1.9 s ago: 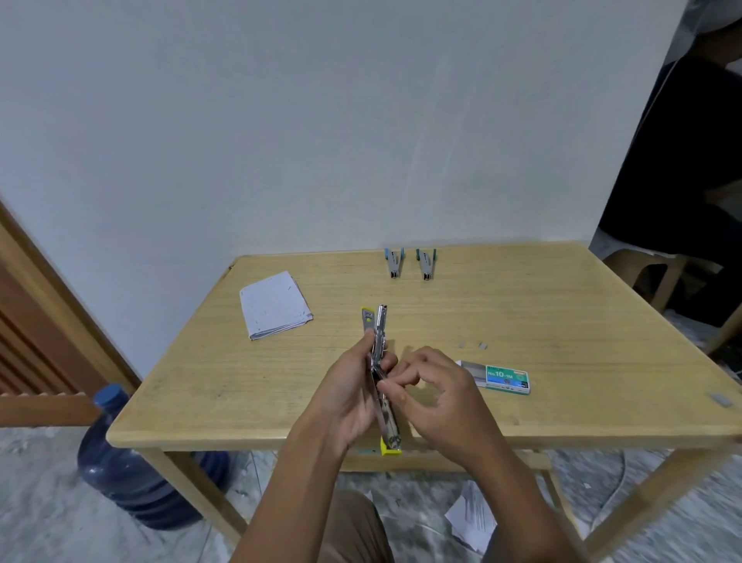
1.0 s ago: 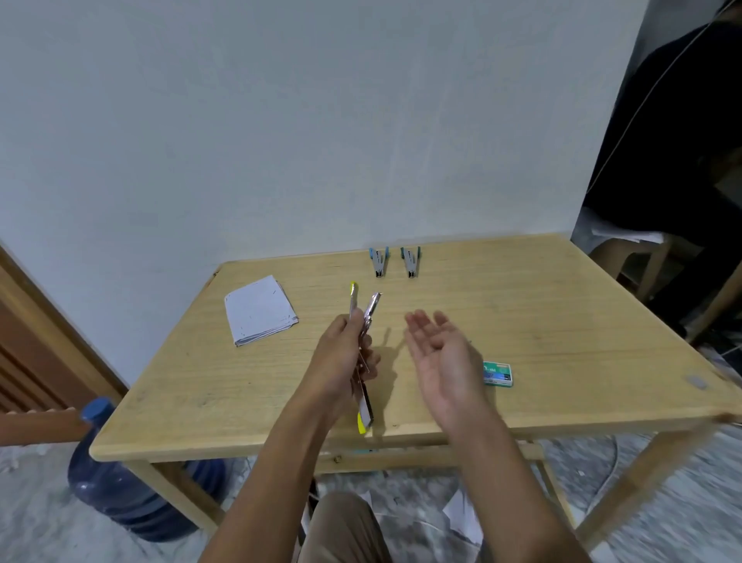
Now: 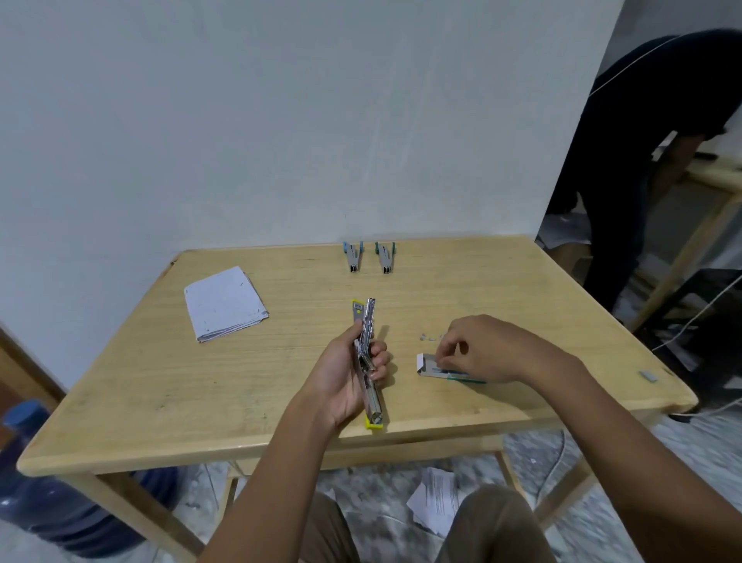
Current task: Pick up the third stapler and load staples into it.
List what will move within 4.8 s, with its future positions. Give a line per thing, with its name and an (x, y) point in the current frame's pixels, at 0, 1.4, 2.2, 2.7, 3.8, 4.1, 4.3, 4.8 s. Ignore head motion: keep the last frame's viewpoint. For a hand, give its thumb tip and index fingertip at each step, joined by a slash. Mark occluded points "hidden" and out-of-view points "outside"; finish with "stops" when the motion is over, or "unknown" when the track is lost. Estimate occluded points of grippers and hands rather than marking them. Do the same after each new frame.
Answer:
strip of staples: (441, 363) (389, 328) (372, 333) (367, 334) (369, 330) (371, 328) (381, 322) (365, 326)
left hand: (369, 321)/(375, 340) (371, 322)/(382, 341) (369, 322)/(392, 335) (366, 321)/(387, 335) (364, 321)/(384, 334) (363, 322)/(377, 334) (362, 320)/(369, 333) (361, 321)/(382, 329)
right hand: (437, 358)/(435, 364) (391, 327)/(389, 324) (375, 341)/(372, 336) (367, 342)/(363, 340) (372, 345)/(375, 350) (376, 345)/(378, 350) (384, 330)/(385, 336) (366, 339)/(365, 342)

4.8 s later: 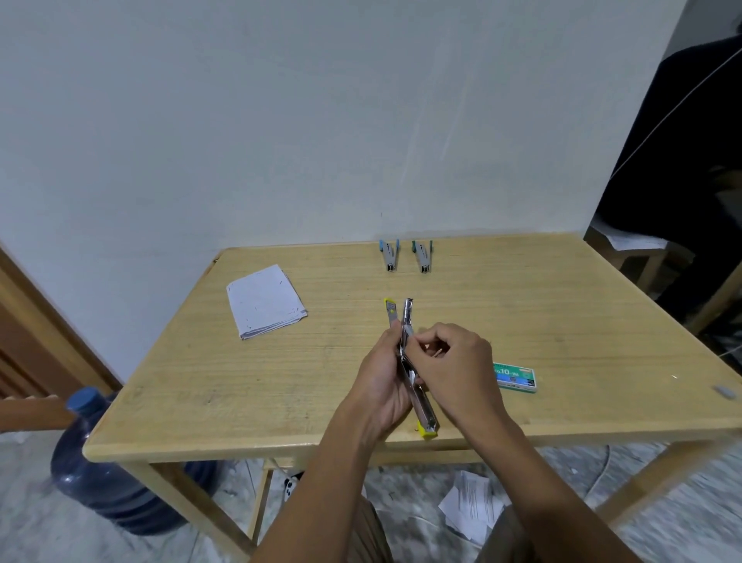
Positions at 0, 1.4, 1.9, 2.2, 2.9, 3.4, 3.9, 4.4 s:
right hand: (409, 341)/(407, 345) (412, 338)/(403, 331) (410, 347)/(401, 342) (402, 328)/(392, 313) (408, 318)/(400, 311) (406, 339)/(407, 337) (397, 325)/(396, 334) (408, 337)/(402, 331)

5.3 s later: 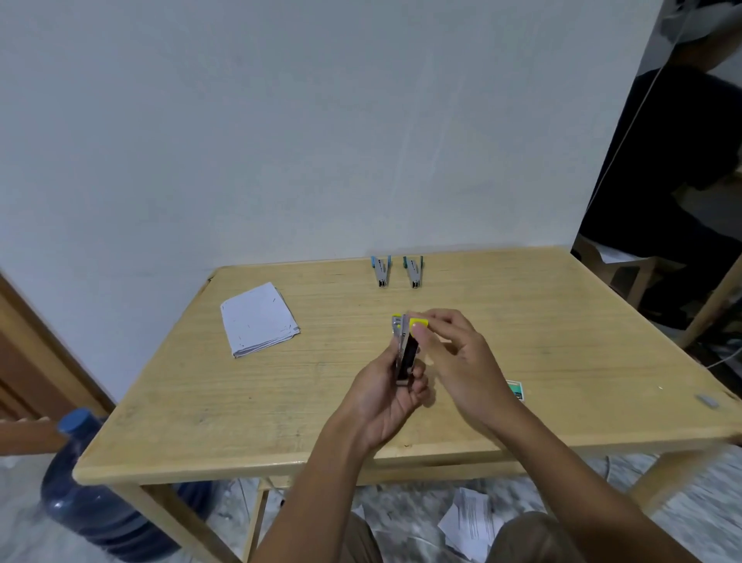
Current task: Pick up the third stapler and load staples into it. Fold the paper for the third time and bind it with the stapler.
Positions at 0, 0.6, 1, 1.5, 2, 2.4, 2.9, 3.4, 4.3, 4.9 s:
yellow and silver stapler: (407, 348) (412, 346) (410, 347) (420, 312) (383, 297) (378, 297) (408, 297) (419, 315) (388, 342) (406, 340)
folded white paper: (259, 319) (259, 319) (259, 319) (259, 319) (258, 315) (263, 299) (345, 300) (369, 276) (339, 306) (333, 325)
left hand: (400, 336)/(425, 351) (403, 333)/(436, 345) (404, 331)/(437, 350) (336, 317)/(354, 336) (254, 329)/(226, 330) (247, 307)/(254, 309) (320, 317)/(331, 301) (337, 274)/(343, 289) (335, 303)/(346, 302) (319, 291)/(327, 292)
right hand: (412, 327)/(401, 314) (410, 303)/(397, 335) (408, 304)/(399, 331) (410, 270)/(402, 288) (365, 260)/(361, 285) (342, 292)/(351, 296) (369, 287)/(384, 306) (379, 304)/(391, 319) (351, 337)/(365, 355) (371, 329)/(375, 345)

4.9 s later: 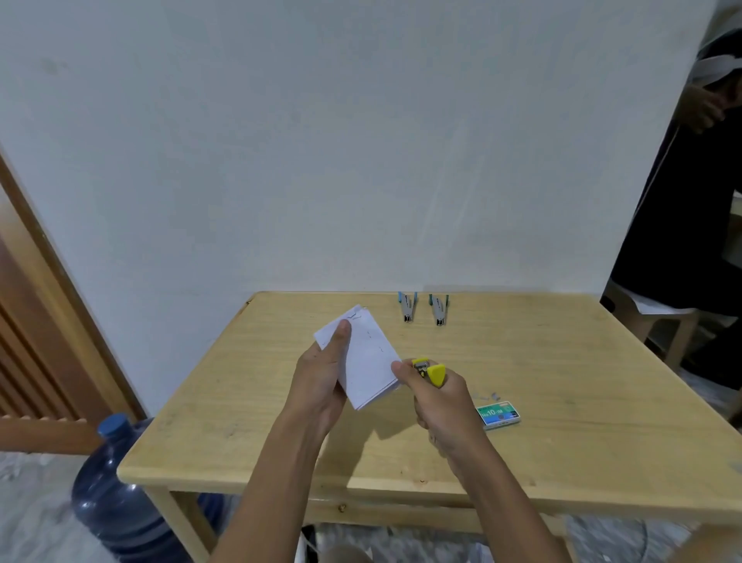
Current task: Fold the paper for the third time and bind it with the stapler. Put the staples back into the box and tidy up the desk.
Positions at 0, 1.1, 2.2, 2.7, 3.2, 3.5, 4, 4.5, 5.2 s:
yellow and silver stapler: (428, 376) (414, 400) (419, 405) (424, 365) (433, 391) (395, 352) (375, 313) (375, 307) (374, 303)
folded white paper: (361, 355) (372, 335) (374, 343) (372, 349) (314, 342) (308, 340) stops
left hand: (350, 322)/(357, 323) (387, 357)/(391, 369) (379, 354)/(400, 359) (374, 359)/(376, 363) (306, 343)/(296, 328) (310, 353)/(306, 362) (317, 350)/(307, 355) (318, 349)/(306, 346) (323, 356)/(309, 342)
right hand: (395, 362)/(398, 377) (398, 364)/(396, 364) (399, 362)/(386, 381) (396, 359)/(398, 371) (412, 378)/(412, 383) (387, 358)/(398, 367) (375, 317)/(385, 326) (373, 318)/(379, 325) (423, 340)/(416, 332)

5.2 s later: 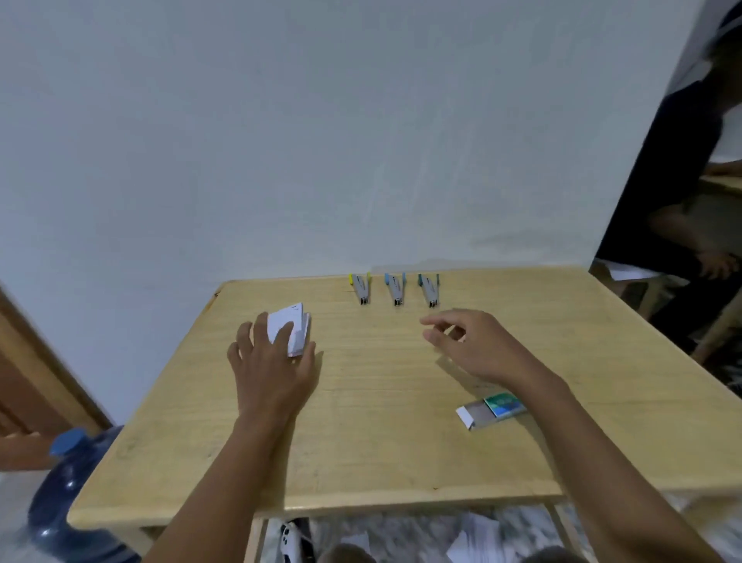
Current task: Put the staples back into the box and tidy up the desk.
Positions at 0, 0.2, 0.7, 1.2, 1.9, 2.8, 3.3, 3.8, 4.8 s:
green and blue staple box: (496, 407) (504, 411) (517, 414) (519, 416) (525, 419) (535, 419) (536, 417) (572, 416) (540, 444)
left hand: (311, 351)/(294, 337) (356, 368)/(348, 361) (475, 410)/(477, 393) (489, 412)/(477, 390) (487, 416)/(491, 399) (505, 422)/(508, 404) (509, 417)/(507, 403) (510, 379)/(507, 358) (467, 440)/(485, 433)
right hand: (425, 329)/(417, 320) (499, 389)/(491, 365) (510, 414)/(499, 389) (504, 416)/(493, 393) (512, 416)/(502, 392) (516, 419)/(508, 383) (516, 422)/(517, 381) (548, 416)/(547, 389) (504, 438)/(492, 404)

